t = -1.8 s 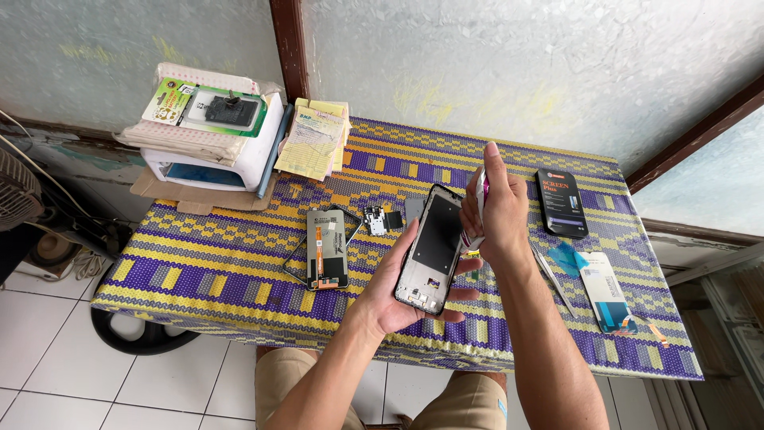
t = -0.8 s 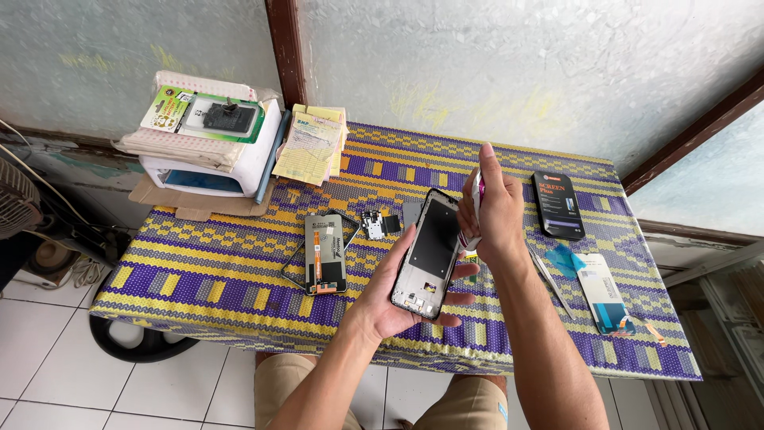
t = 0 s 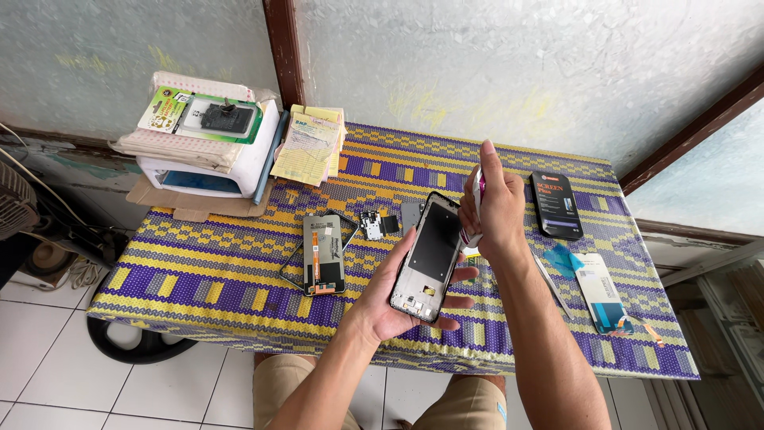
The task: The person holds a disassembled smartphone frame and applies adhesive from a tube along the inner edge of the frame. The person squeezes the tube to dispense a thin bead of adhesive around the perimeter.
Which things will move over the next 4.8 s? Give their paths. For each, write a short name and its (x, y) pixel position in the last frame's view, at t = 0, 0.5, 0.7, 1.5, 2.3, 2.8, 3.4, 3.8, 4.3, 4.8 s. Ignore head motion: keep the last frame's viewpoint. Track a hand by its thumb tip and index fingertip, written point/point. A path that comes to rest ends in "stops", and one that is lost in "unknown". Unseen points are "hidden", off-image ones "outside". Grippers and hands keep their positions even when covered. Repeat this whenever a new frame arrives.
black and silver smartphone frame: (429, 257) (428, 258) (428, 257) (427, 258) (428, 258) (428, 260) (422, 277) (415, 290) (409, 294) (408, 295)
white and magenta adhesive tube: (476, 203) (477, 200) (477, 200) (482, 196) (484, 195) (483, 196) (491, 211) (479, 226) stops
left hand: (417, 234)/(467, 263) (417, 235)/(467, 264) (416, 235)/(467, 264) (414, 236)/(467, 265) (416, 237)/(467, 266) (415, 237)/(467, 266) (405, 258)/(462, 272) (401, 274)/(453, 288) (391, 268)/(454, 303) (394, 259)/(464, 304)
right hand: (488, 148)/(469, 212) (488, 147)/(470, 210) (489, 146)/(470, 210) (495, 142)/(476, 202) (495, 140)/(476, 203) (495, 141)/(476, 205) (510, 161)/(489, 210) (492, 181)/(477, 227) stops

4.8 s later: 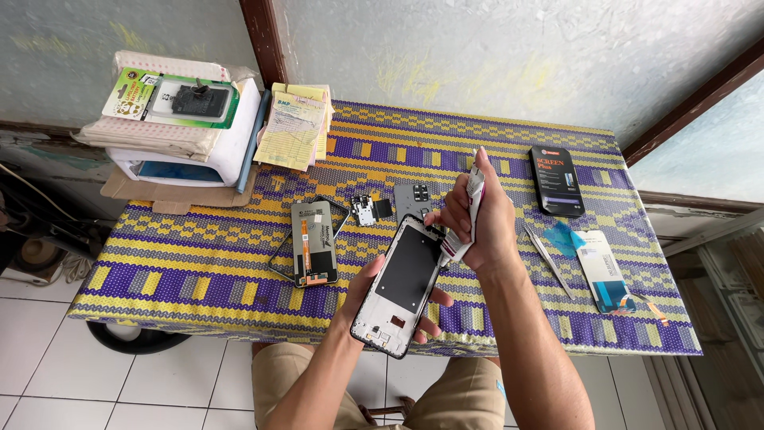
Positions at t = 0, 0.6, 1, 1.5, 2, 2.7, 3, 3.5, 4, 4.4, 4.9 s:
left hand: (383, 249)/(459, 294) (382, 248)/(459, 295) (383, 247)/(459, 293) (384, 245)/(461, 293) (384, 246)/(461, 295) (382, 245)/(461, 297) (381, 243)/(461, 296) (383, 245)/(463, 298) (381, 246)/(461, 301) (381, 246)/(461, 301) (375, 263)/(452, 270)
right hand: (484, 156)/(470, 212) (483, 155)/(469, 212) (483, 151)/(468, 212) (478, 145)/(465, 210) (476, 144)/(463, 210) (472, 142)/(460, 210) (471, 141)/(461, 210) stops

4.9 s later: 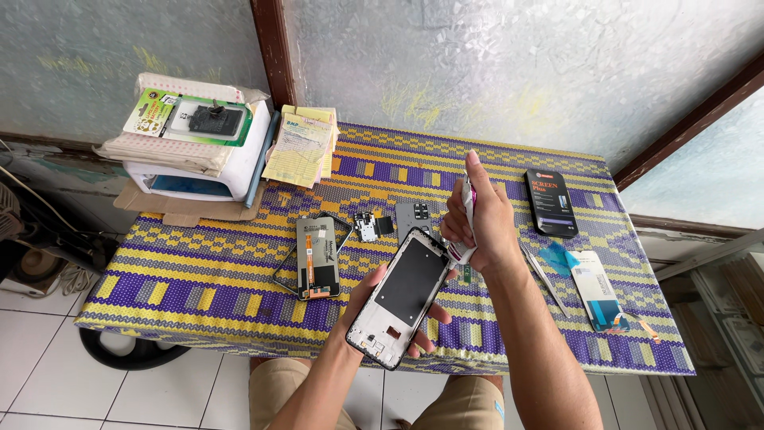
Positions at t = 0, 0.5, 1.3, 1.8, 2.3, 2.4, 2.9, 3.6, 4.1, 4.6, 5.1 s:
white and magenta adhesive tube: (467, 219) (468, 216) (468, 213) (469, 211) (463, 212) (461, 213) (455, 216) (450, 235) (447, 233) (512, 230) (503, 250)
left hand: (379, 275)/(451, 283) (379, 275)/(452, 284) (380, 273)/(452, 283) (380, 273)/(452, 283) (379, 272)/(451, 284) (379, 270)/(451, 284) (385, 261)/(449, 284) (380, 255)/(443, 280) (382, 254)/(445, 278) (381, 257)/(445, 284) (394, 288)/(448, 285)
right hand: (472, 158)/(471, 222) (473, 156)/(472, 217) (474, 154)/(469, 216) (474, 152)/(469, 215) (467, 154)/(466, 219) (465, 155)/(463, 221) (459, 163)/(449, 224) (446, 200)/(448, 252) (444, 198)/(444, 250) (563, 217)/(501, 240) (517, 205)/(474, 238)

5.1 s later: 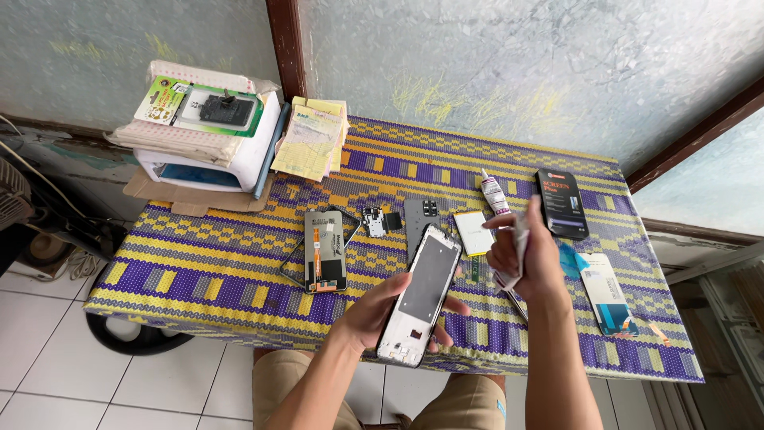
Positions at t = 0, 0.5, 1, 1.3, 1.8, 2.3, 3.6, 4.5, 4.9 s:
black and silver smartphone frame: (420, 296) (422, 273) (430, 258) (429, 257) (432, 257) stops
white and magenta adhesive tube: (517, 248) (544, 260) (494, 296) (463, 295) (457, 296) (455, 297) (456, 296) (456, 294) (452, 291)
left hand: (407, 284)/(461, 283) (399, 257)/(455, 257) (402, 244)/(458, 251) (404, 247)/(439, 242) (407, 259)/(437, 257) (409, 246)/(441, 255) (412, 257)/(439, 272) (413, 250)/(425, 295) (414, 245)/(423, 294)
right hand: (533, 203)/(488, 236) (585, 226)/(544, 261) (536, 265)/(495, 304) (507, 263)/(475, 301) (496, 261)/(467, 302) (493, 262)/(465, 303) (491, 259)/(466, 302) (491, 255)/(467, 298) (486, 250)/(463, 293)

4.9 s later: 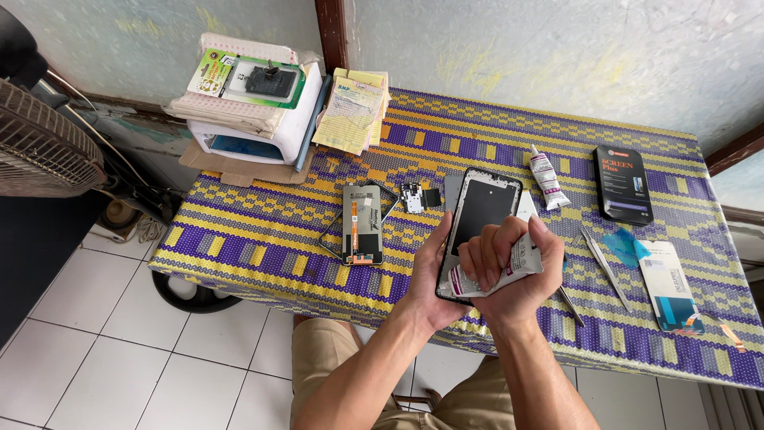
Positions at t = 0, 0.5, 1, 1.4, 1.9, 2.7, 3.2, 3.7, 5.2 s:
white and magenta adhesive tube: (497, 270) (497, 268) (497, 265) (498, 264) (498, 262) (500, 259) (500, 257) (500, 256) (503, 248)
left hand: (457, 222)/(464, 272) (458, 221)/(466, 271) (459, 220)/(467, 270) (459, 220)/(467, 269) (457, 219)/(467, 270) (458, 220)/(468, 267) (457, 220)/(469, 264) (456, 223)/(473, 260) (455, 219)/(476, 252)
right hand: (537, 228)/(508, 273) (536, 224)/(510, 271) (536, 221)/(510, 267) (536, 217)/(510, 265) (535, 215)/(511, 262) (538, 213)/(511, 261) (538, 211)/(512, 258) (537, 208)/(512, 255) (542, 200)/(512, 247)

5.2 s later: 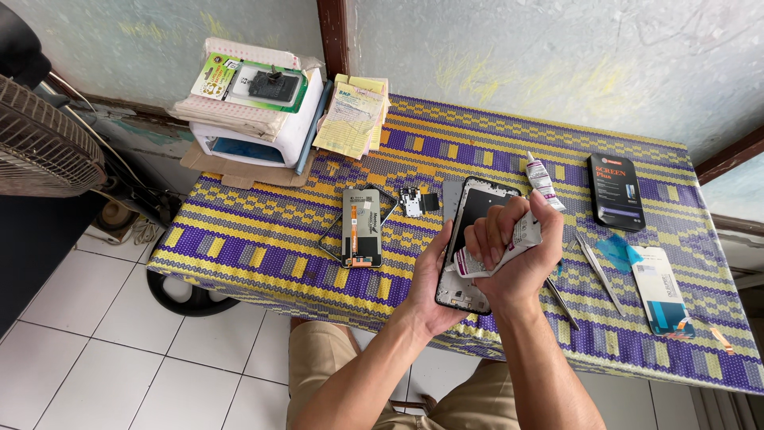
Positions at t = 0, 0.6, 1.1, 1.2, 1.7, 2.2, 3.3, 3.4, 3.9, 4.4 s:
right hand: (539, 203)/(510, 249) (541, 201)/(513, 249) (542, 200)/(514, 248) (543, 200)/(514, 247) (541, 198)/(515, 246) (540, 196)/(513, 244) (540, 190)/(515, 237) (541, 188)/(515, 236) (542, 185)/(515, 235) (545, 182)/(517, 232)

